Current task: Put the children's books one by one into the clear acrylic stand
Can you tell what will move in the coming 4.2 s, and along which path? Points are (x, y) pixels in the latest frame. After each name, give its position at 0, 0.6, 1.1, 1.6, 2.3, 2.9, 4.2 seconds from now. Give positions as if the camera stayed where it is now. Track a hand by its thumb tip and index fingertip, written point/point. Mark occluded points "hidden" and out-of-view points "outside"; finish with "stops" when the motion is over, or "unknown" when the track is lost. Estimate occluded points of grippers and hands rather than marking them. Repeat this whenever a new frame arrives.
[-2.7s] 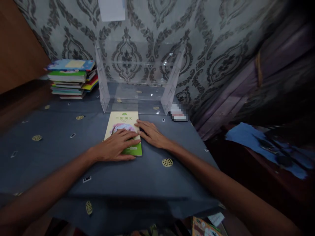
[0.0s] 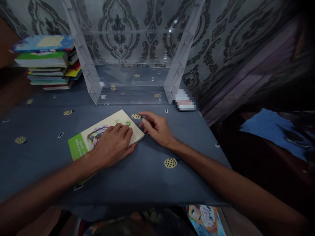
cream and green book: (105, 139) (105, 138) (108, 142) (106, 140) (104, 139) (106, 142) (117, 127)
left hand: (135, 142)/(130, 136) (135, 143)/(130, 133) (117, 127)/(117, 119) (131, 145)/(128, 137) (130, 138)/(126, 139) (77, 159)/(97, 145) (117, 153)/(123, 143)
right hand: (142, 120)/(136, 115) (140, 124)/(133, 123) (139, 126)/(133, 125) (140, 121)/(135, 121) (144, 119)/(137, 119) (139, 129)/(134, 132) (129, 139)/(127, 127)

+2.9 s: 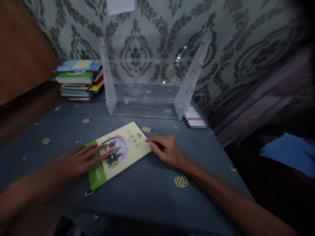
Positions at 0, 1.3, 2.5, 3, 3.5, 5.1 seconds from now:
cream and green book: (118, 151) (130, 138) (133, 147) (122, 157) (128, 146) (136, 136)
left hand: (89, 165)/(109, 154) (128, 163)/(134, 154) (121, 145)/(123, 136) (139, 129)/(131, 135) (128, 126)/(126, 131) (133, 129)/(145, 123)
right hand: (150, 142)/(145, 145) (140, 151)/(138, 139) (148, 142)/(149, 131) (128, 149)/(127, 128) (148, 138)/(147, 125) (159, 111)/(143, 110)

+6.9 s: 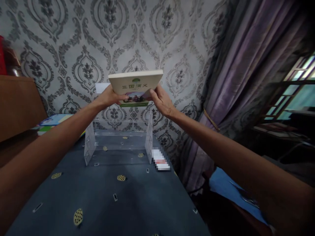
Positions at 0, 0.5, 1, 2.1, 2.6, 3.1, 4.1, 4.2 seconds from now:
cream and green book: (135, 90) (139, 95) (139, 101) (141, 105) stops
blue fairy-tale book: (57, 120) (57, 120) (57, 120) (57, 120) (63, 119) (54, 118) (52, 216) outside
left hand: (130, 98)/(129, 89) (136, 96)/(134, 93) (135, 98)/(134, 95) (69, 123)/(68, 120) (82, 124)/(77, 122) (46, 126)/(47, 126) (44, 195)/(47, 181) (62, 206)/(73, 187)

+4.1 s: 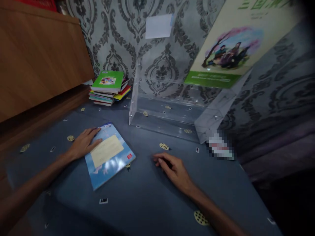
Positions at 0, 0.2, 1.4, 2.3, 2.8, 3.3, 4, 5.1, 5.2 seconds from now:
blue fairy-tale book: (107, 153) (114, 174) (149, 176) (151, 178) (153, 180) (150, 177) (146, 162) (152, 164) (153, 162)
left hand: (101, 138)/(101, 129) (114, 151)/(120, 140) (173, 169)/(170, 163) (170, 166)/(172, 160) (170, 165)/(171, 161) (161, 178)/(162, 170) (131, 189)/(146, 162) (149, 184)/(155, 177) (149, 186)/(154, 179)
right hand: (158, 158)/(152, 159) (160, 157)/(153, 157) (190, 156)/(180, 149) (192, 155)/(182, 148) (189, 154)/(180, 148) (183, 163)/(175, 156) (169, 143)/(164, 141) (174, 165)/(165, 163) (172, 167)/(165, 163)

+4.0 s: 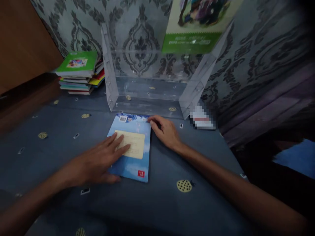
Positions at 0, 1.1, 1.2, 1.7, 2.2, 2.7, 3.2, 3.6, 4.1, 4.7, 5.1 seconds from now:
blue fairy-tale book: (129, 145) (130, 143) (131, 142) (130, 143) (127, 144) (128, 144) (129, 141) (129, 141) (128, 141) (142, 111) (141, 151)
left hand: (116, 174)/(129, 145) (130, 165)/(137, 158) (130, 167)/(137, 159) (133, 155)/(139, 145) (141, 126)/(144, 117) (137, 122)/(140, 117) (119, 115)/(121, 114) (117, 115)/(119, 114) unknown
right hand: (151, 121)/(147, 121) (155, 142)/(148, 142) (154, 144)/(147, 142) (139, 177)/(140, 148) (139, 179)/(141, 149) (138, 135)/(142, 120) (140, 128)/(144, 116) (143, 140)/(144, 127) (143, 143)/(144, 128) (156, 130)/(149, 131) (169, 145)/(153, 135)

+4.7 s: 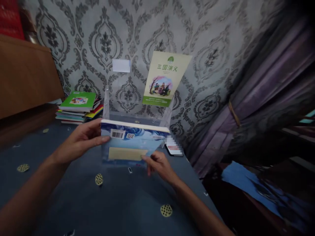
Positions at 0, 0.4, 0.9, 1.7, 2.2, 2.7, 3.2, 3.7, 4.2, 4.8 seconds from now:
blue fairy-tale book: (132, 143) (129, 178) (128, 178) (127, 178) (127, 177) (128, 176) (131, 176) (126, 176) (125, 178) (126, 183)
left hand: (111, 137)/(115, 129) (101, 184)/(114, 182) (126, 158)/(128, 150) (119, 151)/(124, 147) (120, 157)/(128, 152) (134, 217)/(151, 218) (130, 193)/(137, 191) unknown
right hand: (141, 157)/(136, 159) (152, 171)/(138, 163) (146, 168)/(140, 159) (137, 161)/(133, 154) (146, 160)/(141, 153) (144, 163)/(140, 154) (142, 205)/(142, 179) (142, 208)/(142, 178) (144, 174)/(142, 161) (150, 161)/(133, 163)

